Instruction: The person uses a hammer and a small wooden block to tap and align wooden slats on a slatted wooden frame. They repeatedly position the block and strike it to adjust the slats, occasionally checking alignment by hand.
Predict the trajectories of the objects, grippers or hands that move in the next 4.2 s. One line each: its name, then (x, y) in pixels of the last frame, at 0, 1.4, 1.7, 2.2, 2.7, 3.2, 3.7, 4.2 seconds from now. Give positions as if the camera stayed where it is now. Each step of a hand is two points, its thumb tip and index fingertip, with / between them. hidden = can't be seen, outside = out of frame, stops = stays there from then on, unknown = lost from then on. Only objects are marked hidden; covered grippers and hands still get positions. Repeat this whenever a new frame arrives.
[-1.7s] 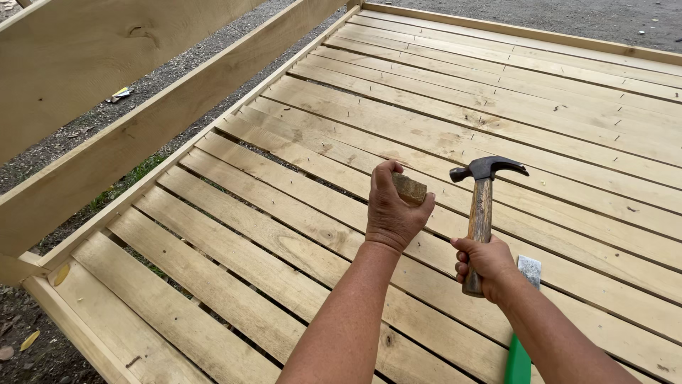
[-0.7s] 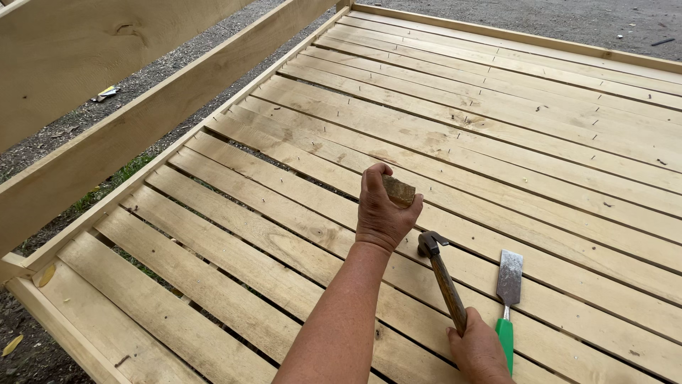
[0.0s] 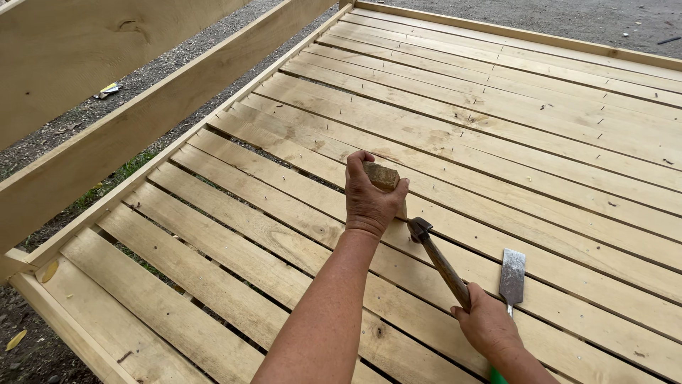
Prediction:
claw hammer with wooden handle: (442, 265) (438, 267) (428, 271) (434, 283) (420, 279) (438, 244) (415, 226) (427, 228)
wooden block: (384, 186) (383, 195) (382, 199) (377, 191) (370, 192) (373, 194) (379, 194) (379, 199)
left hand: (406, 182)/(372, 156) (404, 193)/(378, 165) (404, 197)/(376, 171) (398, 184)/(368, 159) (391, 183)/(358, 160) (398, 192)/(365, 165) (414, 194)/(371, 165) (403, 198)/(369, 170)
right hand: (452, 309)/(465, 308) (423, 307)/(435, 311) (408, 297)/(422, 302) (397, 303)/(405, 312) (387, 301)/(397, 307) (411, 290)/(423, 295) (402, 272)/(419, 278) (407, 279)/(424, 288)

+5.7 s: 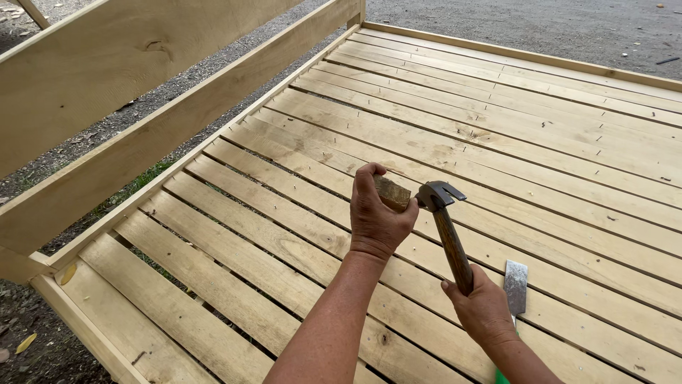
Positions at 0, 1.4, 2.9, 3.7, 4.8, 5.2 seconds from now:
claw hammer with wooden handle: (450, 237) (435, 274) (444, 308) (462, 273) (452, 279) (483, 211)
wooden block: (390, 198) (404, 209) (426, 188) (433, 188) (411, 162) (417, 172)
left hand: (413, 199)/(383, 169) (424, 217)/(408, 179) (449, 189)/(428, 149) (453, 199)/(433, 156) (434, 161)/(406, 131) (440, 173)/(412, 146)
right hand: (442, 281)/(456, 285) (432, 317)/(445, 314) (432, 346)/(446, 357) (446, 311)/(459, 320) (436, 312)/(448, 323) (444, 233)/(455, 245)

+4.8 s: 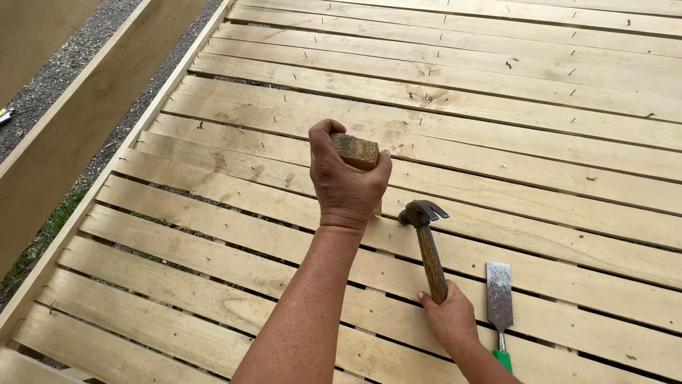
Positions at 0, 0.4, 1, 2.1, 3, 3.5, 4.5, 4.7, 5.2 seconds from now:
claw hammer with wooden handle: (429, 254) (451, 187) (423, 206) (426, 246) (430, 262) (434, 249) (415, 276) (411, 262) (426, 281)
wooden block: (357, 162) (367, 168) (365, 167) (348, 171) (348, 172) (348, 174) (352, 175) (354, 175) (351, 170)
left hand: (385, 152)/(341, 125) (395, 163)/(355, 138) (391, 163)/(350, 136) (370, 168)/(334, 137) (369, 170)/(334, 141) (368, 172)/(334, 144) (373, 176)/(341, 147) (374, 177)/(342, 148) (374, 167)/(337, 140)
right hand: (418, 293)/(432, 300) (413, 220)/(427, 230) (401, 248)/(410, 248) (420, 297)/(431, 288) (426, 297)/(440, 303) (421, 285)/(435, 287) (424, 316)/(430, 312) (419, 307)/(432, 310) (425, 330)/(435, 318)

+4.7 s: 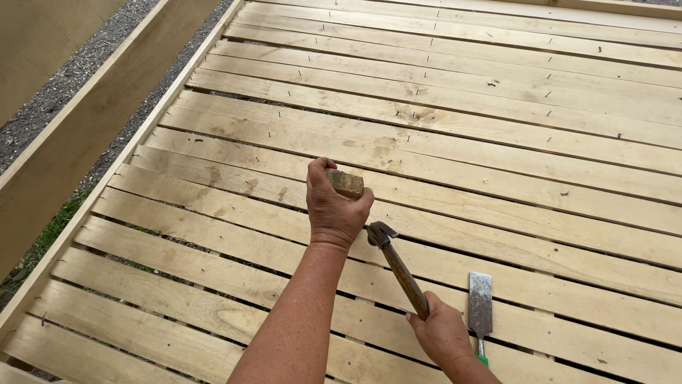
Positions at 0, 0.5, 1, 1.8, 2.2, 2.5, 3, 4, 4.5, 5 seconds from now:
claw hammer with wooden handle: (401, 272) (415, 291) (411, 295) (417, 245) (407, 215) (394, 221) (427, 211) (408, 238) (399, 238) (398, 246)
wooden block: (345, 189) (342, 184) (356, 152) (355, 161) (353, 166) (354, 170) (361, 172) (367, 170) stops
left hand: (364, 190)/(333, 163) (365, 181)/(329, 156) (382, 149)/(345, 121) (381, 158)/(345, 134) (378, 163)/(342, 140) (379, 166)/(343, 143) (385, 170)/(350, 146) stops
right hand: (408, 317)/(421, 319) (415, 339)/(424, 328) (406, 344)/(419, 331) (403, 286)/(413, 292) (397, 251)/(408, 248) (381, 258)/(391, 254) (405, 252)/(418, 254) (410, 251)/(396, 252) (392, 251)/(391, 258) (388, 266)/(387, 276)

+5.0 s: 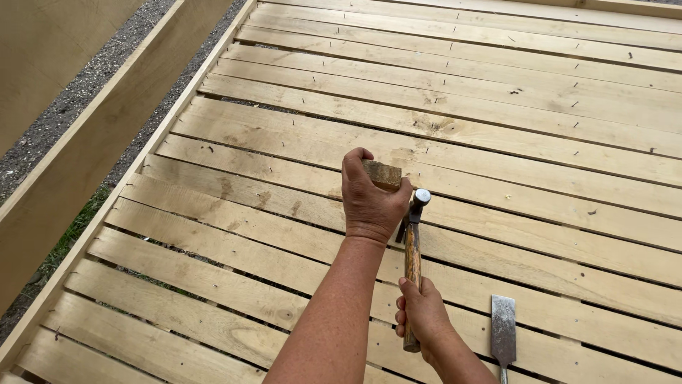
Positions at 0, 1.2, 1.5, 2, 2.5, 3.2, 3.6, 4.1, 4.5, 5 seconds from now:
claw hammer with wooden handle: (412, 259) (440, 202) (428, 210) (458, 246) (450, 257) (415, 190) (426, 188) (416, 205) (409, 201) (415, 198)
wooden block: (382, 181) (378, 182) (376, 181) (413, 192) (366, 181) (373, 178) (371, 185) (375, 179) stops
left hand: (404, 180)/(369, 154) (400, 184)/(367, 157) (397, 183)/(363, 157) (425, 167)/(380, 151) (385, 164)/(344, 146) (411, 178)/(368, 164) (404, 186)/(366, 167) (414, 182)/(371, 163) (415, 187)/(377, 165) (412, 183)/(370, 165)
right hand: (403, 280)/(400, 289) (421, 234)/(430, 227) (422, 228)/(428, 226) (442, 263)/(449, 261) (436, 280)/(445, 275) (417, 240)/(431, 240) (421, 239)/(436, 241) (416, 244)/(429, 240) (411, 253)/(426, 252) (410, 235)/(424, 229)

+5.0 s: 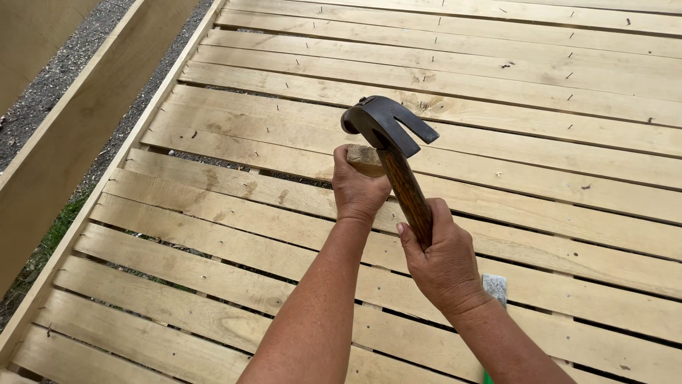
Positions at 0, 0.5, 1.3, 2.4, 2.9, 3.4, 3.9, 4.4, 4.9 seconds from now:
claw hammer with wooden handle: (403, 179) (416, 179) (431, 259) (462, 184) (447, 204) (425, 252) (422, 247) (416, 248) (425, 250)
wooden block: (364, 162) (367, 164) (359, 200) hidden hidden (366, 193) (365, 206) (339, 222) (344, 232)
left hand: (402, 164)/(358, 147) (400, 156)/(351, 133) (379, 200)/(370, 204) (373, 185)/(368, 189) (373, 185)/(364, 186) (386, 192)/(370, 191) (373, 228)/(355, 224) (323, 283)/(296, 229) (340, 280)/(325, 266)
right hand: (398, 217)/(413, 210) (409, 230)/(423, 227) (429, 295)/(439, 285) (437, 234)/(443, 241) (431, 247)/(443, 263) (422, 287)/(432, 301) (418, 281)/(430, 294) (412, 281)/(423, 293) (412, 264)/(420, 287)

